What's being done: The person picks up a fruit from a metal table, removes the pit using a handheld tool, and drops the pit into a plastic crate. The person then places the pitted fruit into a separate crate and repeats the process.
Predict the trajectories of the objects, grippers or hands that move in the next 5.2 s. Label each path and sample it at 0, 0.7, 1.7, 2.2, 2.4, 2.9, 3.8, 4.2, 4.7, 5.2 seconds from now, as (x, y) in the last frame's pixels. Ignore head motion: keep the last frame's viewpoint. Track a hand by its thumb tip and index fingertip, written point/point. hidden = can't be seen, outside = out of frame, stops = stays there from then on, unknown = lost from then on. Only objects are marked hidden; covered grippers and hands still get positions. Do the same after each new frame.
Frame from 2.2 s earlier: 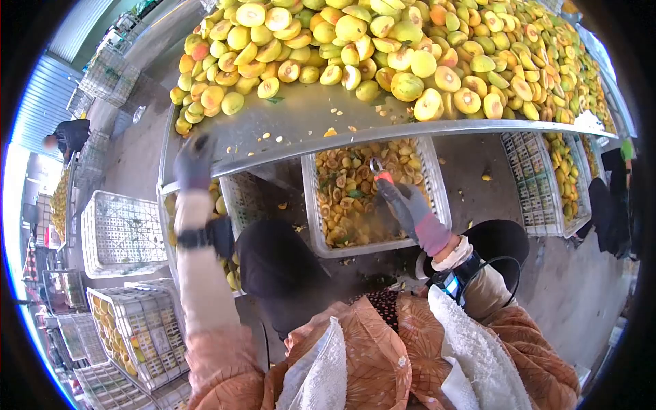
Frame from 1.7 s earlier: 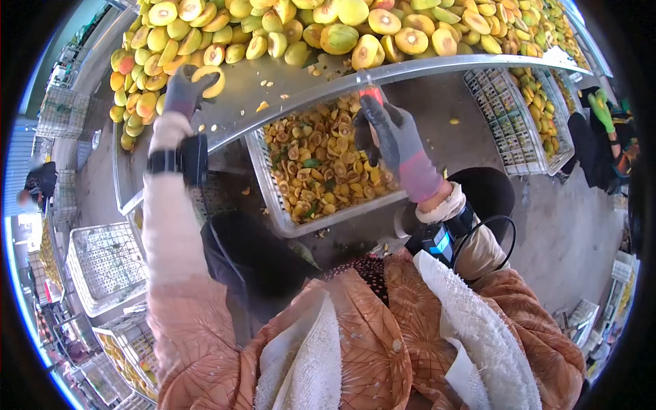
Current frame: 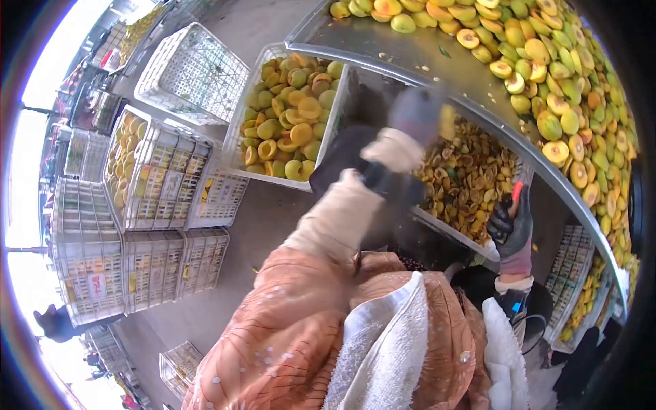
red-handled pitting tool: (517, 193) (506, 184) (500, 178) (493, 180) (491, 184) (495, 184) (582, 181) (573, 177) (515, 179) (508, 180)
yellow peach half: (447, 123) (253, 128) hidden hidden hidden hidden hidden hidden hidden hidden
yellow peach half: (468, 39) (468, 39) (468, 39) (468, 39) (468, 39) (468, 39) (468, 39) (474, 52) (517, 144) (513, 159)
left hand: (440, 89)/(436, 100) (253, 119)/(259, 117) (261, 146)/(253, 143) (233, 158)/(225, 162) (247, 162)/(243, 156) (252, 160)/(247, 155) (466, 33)/(458, 29) (477, 54)/(473, 36) (521, 121)/(525, 132) (518, 134)/(518, 136)
right hand: (527, 189)/(509, 202) (513, 181)/(497, 190) (504, 173)/(492, 187) (496, 175)/(486, 192) (495, 177)/(486, 193) (500, 182)/(488, 197) (583, 185)/(565, 191) (572, 179)/(558, 183) (514, 184)/(505, 184) (504, 183)/(493, 182)

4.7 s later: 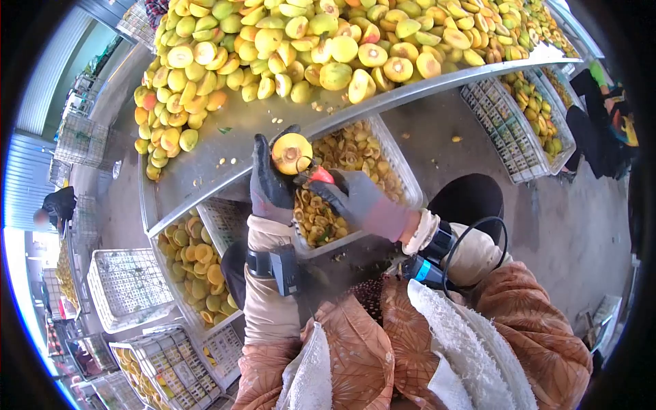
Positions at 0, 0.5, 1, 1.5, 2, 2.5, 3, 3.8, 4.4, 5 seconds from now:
red-handled pitting tool: (321, 175) (320, 180) (313, 193) (348, 183) (342, 172) (341, 159) (325, 174) (329, 176) (324, 177) (326, 190)
yellow peach half: (291, 154) (301, 167) (296, 178) (239, 188) hidden hidden hidden hidden hidden hidden
large yellow peach half: (180, 56) (180, 56) (180, 56) (180, 56) (180, 56) (199, 62) (279, 159) (309, 159) (309, 159) (315, 165)
left hand: (268, 142)/(289, 134) (275, 154)/(288, 145) (258, 171)/(279, 167) (213, 182)/(227, 173) (174, 109)/(161, 102) (202, 63)/(193, 60) (261, 146)/(272, 134) (274, 153)/(293, 144) (278, 152)/(288, 146) (279, 148)/(300, 147)
right hand: (317, 186)/(323, 185) (313, 192)/(316, 192) (313, 207)/(319, 213) (343, 197)/(359, 195) (338, 182)/(356, 182) (337, 169)/(352, 169) (323, 189)/(332, 180) (328, 188)/(326, 183) (319, 194)/(318, 196) (328, 181)/(333, 206)

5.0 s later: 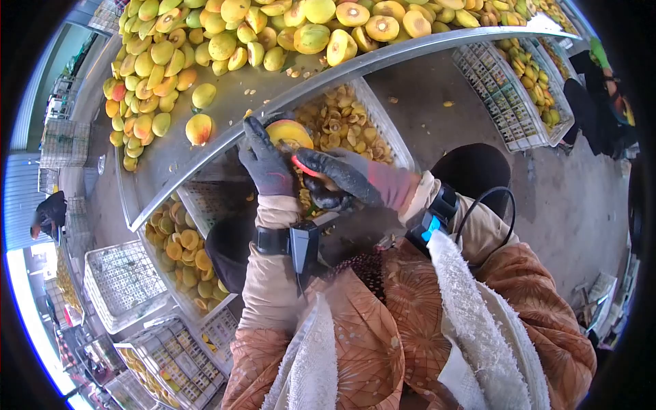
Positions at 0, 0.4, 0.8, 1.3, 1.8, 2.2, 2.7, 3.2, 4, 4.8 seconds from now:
red-handled pitting tool: (302, 165) (300, 175) (328, 142) (303, 153) (291, 153) (304, 142) (304, 144) (305, 152) (330, 146) (297, 150)
large yellow peach half: (289, 136) (287, 143) (186, 194) hidden hidden hidden hidden hidden hidden hidden
red-blushed peach half: (199, 129) (199, 129) (199, 129) (199, 126) (249, 135) (282, 129) (283, 126) (292, 133) (150, 226) hidden
yellow-green peach half: (204, 95) (204, 95) (204, 95) (204, 95) (204, 95) (204, 95) (204, 95) (204, 95) (204, 95) (230, 132)
left hand: (246, 121)/(272, 118) (245, 134)/(270, 124) (169, 202)/(173, 187) (198, 137)/(179, 120) (201, 132)/(235, 113) (235, 122)/(266, 110) (229, 129)/(261, 111) (254, 124)/(280, 120) (154, 208)/(141, 207) (222, 135)/(224, 115)
right hand: (303, 154)/(312, 182) (299, 159)/(318, 196) (321, 147)/(338, 162) (295, 163)/(311, 169) (286, 166)/(293, 161) (299, 155)/(303, 152) (298, 155)/(300, 152) (303, 160)/(313, 181) (324, 155)/(349, 150) (292, 163)/(304, 161)

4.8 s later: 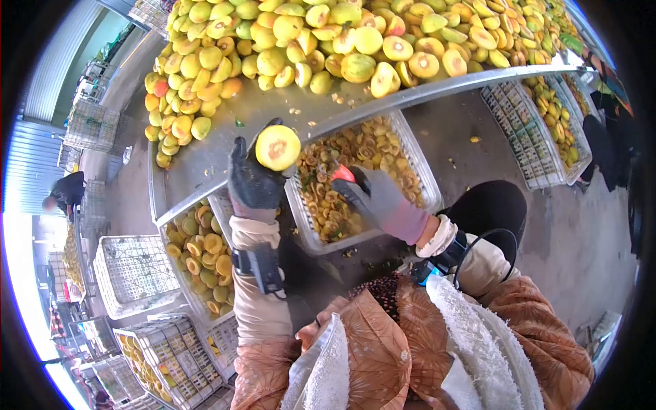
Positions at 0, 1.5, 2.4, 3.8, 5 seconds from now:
red-handled pitting tool: (342, 174) (349, 191) (332, 208) (341, 184) (345, 188)
yellow-green peach half: (278, 148) (333, 173) (257, 199) hidden hidden
pale yellow peach half: hidden hidden hidden (314, 166) (328, 173)
left hand: (272, 150)/(275, 131) (292, 155)/(318, 151) (270, 201)/(262, 185) (319, 171)/(308, 144) (287, 152)/(314, 152)
right hand: (337, 186)/(347, 185) (351, 208)/(355, 216) (328, 225)/(339, 223) (337, 201)/(343, 194) (338, 204)/(338, 200)

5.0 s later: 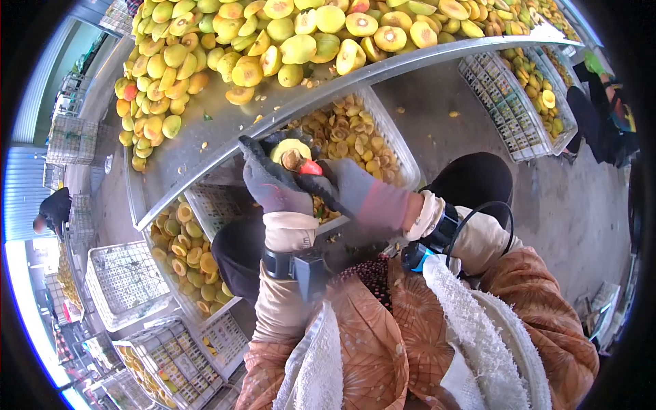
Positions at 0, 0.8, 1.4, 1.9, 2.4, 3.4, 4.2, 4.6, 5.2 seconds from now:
red-handled pitting tool: (310, 168) (305, 172) (337, 180) (322, 159) (305, 158) (305, 173) (314, 157) (314, 143) (315, 155)
pale yellow peach half: (290, 155) (287, 161) (179, 215) hidden hidden hidden hidden hidden hidden
yellow-orange peach half: (247, 72) (247, 72) (247, 72) (247, 68) (261, 139) (292, 160) hidden hidden hidden
yellow-orange peach half: (240, 94) (240, 94) (240, 94) (240, 94) (240, 94) (240, 94) (240, 94) (254, 114) (293, 142)
left hand: (245, 138)/(274, 135) (245, 140)/(279, 148) (160, 209)/(160, 205) (248, 74)/(229, 72) (228, 127)/(261, 112) (244, 140)/(273, 142) (222, 99)/(207, 94) (238, 103)/(250, 97) (245, 131)/(280, 117)
right hand: (303, 186)/(305, 182) (302, 189)/(314, 196) (333, 189)/(348, 181) (320, 169)/(338, 165) (305, 172)/(310, 165) (301, 181)/(304, 194) (309, 169)/(331, 163) (308, 155)/(316, 156) (309, 166)/(308, 173)

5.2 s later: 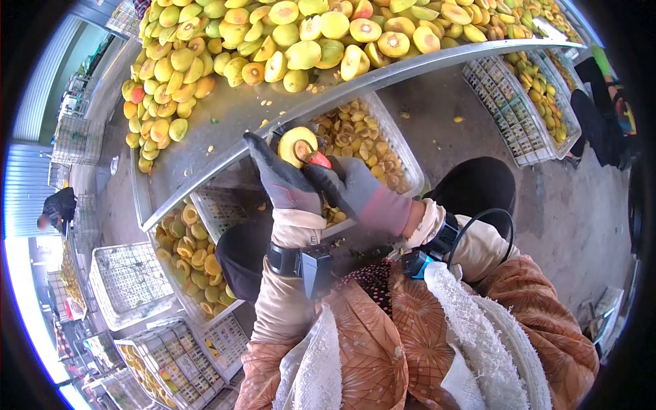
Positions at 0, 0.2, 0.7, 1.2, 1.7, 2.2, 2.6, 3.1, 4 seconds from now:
red-handled pitting tool: (319, 160) (315, 171) (302, 189) (334, 181) (322, 160) (304, 165) (308, 174) (309, 180) (316, 171)
yellow-orange peach half: (297, 147) (298, 155) (287, 177) hidden hidden hidden hidden hidden hidden
small yellow peach half: (253, 73) (253, 73) (253, 73) (253, 73) (255, 73) (261, 152) (284, 165) (293, 164) hidden
left hand: (251, 136)/(285, 123) (243, 135)/(277, 125) (242, 166)/(297, 154) (149, 220)/(153, 194) (256, 77)/(241, 63) (261, 149)/(253, 129) (281, 150)/(282, 142) (249, 144)/(284, 144) (222, 86)/(213, 67)
right hand: (313, 170)/(312, 177) (313, 180)/(319, 183) (305, 201)/(298, 209) (329, 186)/(348, 183) (320, 173)/(340, 171) (300, 177)/(310, 176) (302, 186)/(300, 183) (305, 199)/(300, 194) (311, 180)/(328, 185)

